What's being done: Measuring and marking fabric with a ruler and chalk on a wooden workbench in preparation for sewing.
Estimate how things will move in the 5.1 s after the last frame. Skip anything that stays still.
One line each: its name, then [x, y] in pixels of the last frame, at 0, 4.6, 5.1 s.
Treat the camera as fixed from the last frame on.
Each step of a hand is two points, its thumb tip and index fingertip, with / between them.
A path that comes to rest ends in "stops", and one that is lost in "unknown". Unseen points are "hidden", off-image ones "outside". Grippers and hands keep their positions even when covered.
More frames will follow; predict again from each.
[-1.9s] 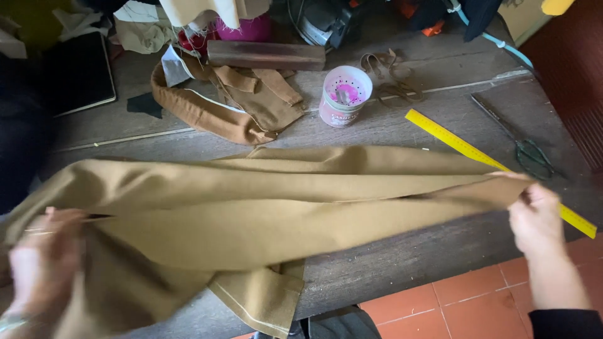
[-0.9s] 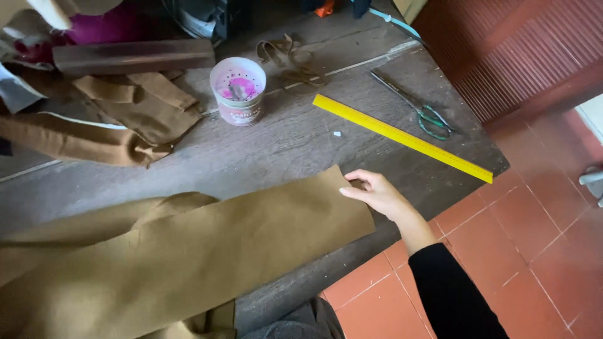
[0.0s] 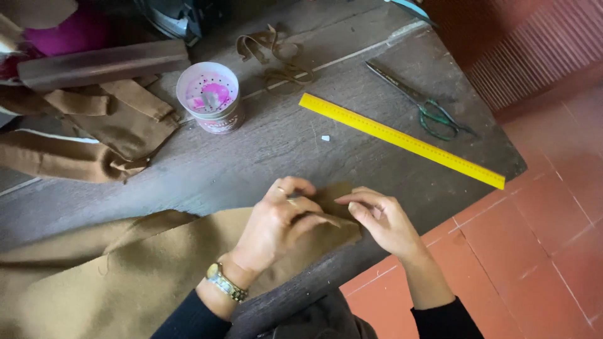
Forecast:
large tan wool fabric garment piece: [104, 282] [113, 257] [43, 307]
right hand: [347, 207]/[338, 204] [449, 187]/[435, 182] [376, 218]/[370, 223]

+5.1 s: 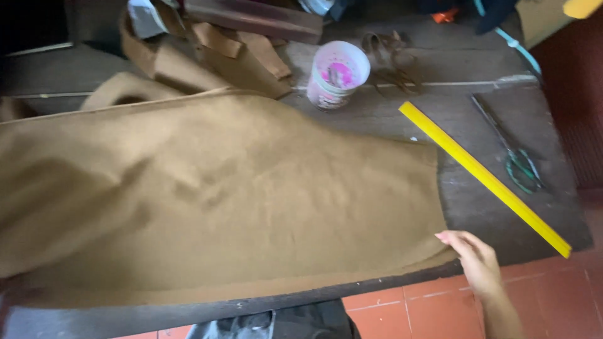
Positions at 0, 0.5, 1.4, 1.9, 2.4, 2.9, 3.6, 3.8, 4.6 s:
large tan wool fabric garment piece: [160, 198] [184, 199] [215, 193] [242, 190] [255, 190] [268, 197] [297, 204] [329, 206] [347, 196]
right hand: [451, 236]/[441, 239] [460, 204]/[463, 205] [447, 203]/[447, 204] [452, 193]/[448, 188] [448, 200]/[445, 200] [443, 212]/[457, 217] [444, 215]/[449, 209] [439, 214]/[446, 208] [444, 217]/[448, 212]

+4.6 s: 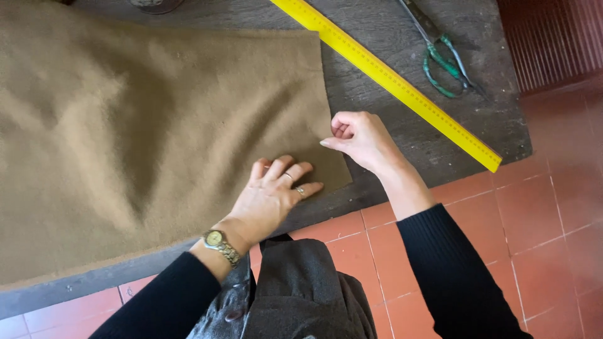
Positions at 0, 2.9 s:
large tan wool fabric garment piece: [52, 137] outside
left hand: [292, 196]/[314, 189] outside

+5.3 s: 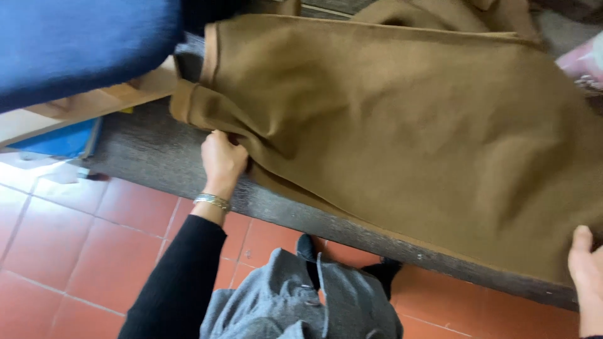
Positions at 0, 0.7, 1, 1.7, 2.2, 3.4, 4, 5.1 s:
large tan wool fabric garment piece: [433, 141] [422, 140] [423, 142] [427, 148] [422, 144] [415, 141] [417, 143] [409, 144]
left hand: [233, 150]/[232, 150] [207, 163]/[203, 159] [227, 166]/[219, 163] [264, 204]/[268, 201] [262, 195]/[264, 193] [279, 215]/[280, 203] [324, 220]/[320, 218] [416, 209]/[422, 201]

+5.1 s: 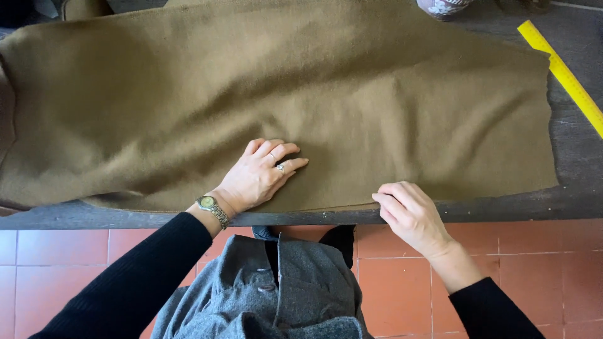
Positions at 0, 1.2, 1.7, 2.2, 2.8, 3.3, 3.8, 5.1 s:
left hand: [296, 171]/[302, 161] [333, 176]/[329, 167] [328, 178]/[326, 178] [332, 194]/[327, 186] [322, 199]/[316, 196] [313, 190]/[316, 187] [305, 212]/[323, 199] [349, 181]/[347, 181]
right hand: [382, 200]/[377, 199] [561, 124]/[559, 115] [539, 139]/[542, 131] [541, 147]/[538, 138] [538, 145]/[534, 134] [538, 144]/[535, 135] [538, 144]/[537, 135] [541, 147]/[538, 140]

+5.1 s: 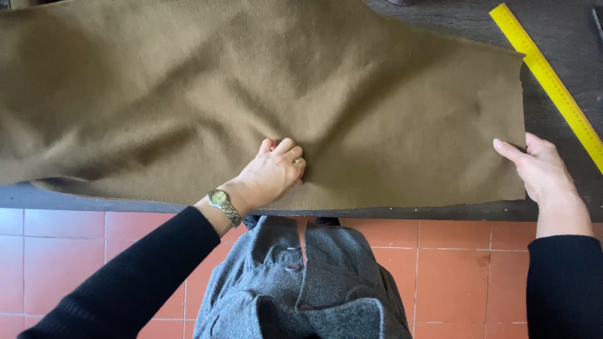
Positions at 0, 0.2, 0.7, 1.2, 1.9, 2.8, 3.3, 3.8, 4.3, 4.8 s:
large tan wool fabric garment piece: [217, 99] [219, 98] [225, 99] [238, 103] [283, 112] [350, 109] [373, 113] [377, 111] [359, 105] [338, 101]
left hand: [293, 172]/[292, 171] [300, 180]/[297, 170] [304, 188]/[323, 172] [328, 187]/[354, 171] [379, 195]/[399, 179] [449, 193]/[477, 164] [449, 190]/[482, 171] [468, 208]/[479, 196] [455, 189]/[480, 187] [449, 190]/[459, 188]
right hand: [497, 143]/[498, 136] [496, 144]/[499, 133] [502, 141]/[503, 139] [501, 134]/[505, 132] [504, 152]/[507, 147] [526, 149]/[521, 152] [516, 157]/[520, 154] [523, 162]/[526, 155] [524, 173]/[515, 167] [519, 170]/[510, 165]

